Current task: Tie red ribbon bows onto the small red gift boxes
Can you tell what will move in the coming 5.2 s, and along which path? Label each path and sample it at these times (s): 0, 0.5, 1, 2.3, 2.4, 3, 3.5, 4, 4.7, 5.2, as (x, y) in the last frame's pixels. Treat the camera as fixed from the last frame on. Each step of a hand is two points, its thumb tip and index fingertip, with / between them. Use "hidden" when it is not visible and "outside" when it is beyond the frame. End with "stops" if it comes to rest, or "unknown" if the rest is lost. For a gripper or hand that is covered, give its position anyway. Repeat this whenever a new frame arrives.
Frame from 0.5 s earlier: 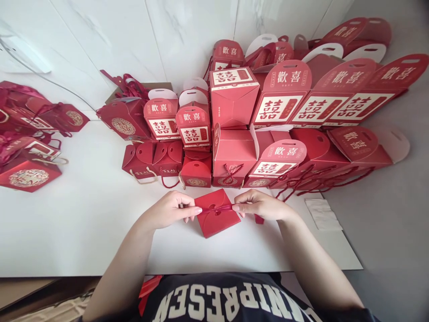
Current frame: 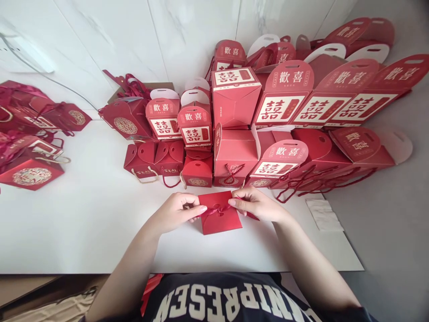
red satin ribbon: (217, 209) (217, 209) (214, 211) (217, 205) (218, 205) (217, 202) (207, 204) (209, 201) stops
left hand: (208, 207)/(196, 218) (206, 212)/(194, 220) (204, 203)/(193, 214) (200, 229)/(200, 228) (207, 224)/(206, 225) (217, 208)/(215, 205) (216, 206)/(214, 207) (216, 205)/(211, 203) (213, 200)/(207, 205) (212, 198)/(205, 203)
right hand: (228, 203)/(243, 212) (230, 204)/(246, 212) (230, 214)/(243, 214) (228, 200)/(237, 207) (227, 200)/(237, 207) (232, 206)/(226, 207) (218, 205)/(209, 204) (216, 196)/(214, 199) (214, 202)/(215, 200) (213, 205)/(215, 200)

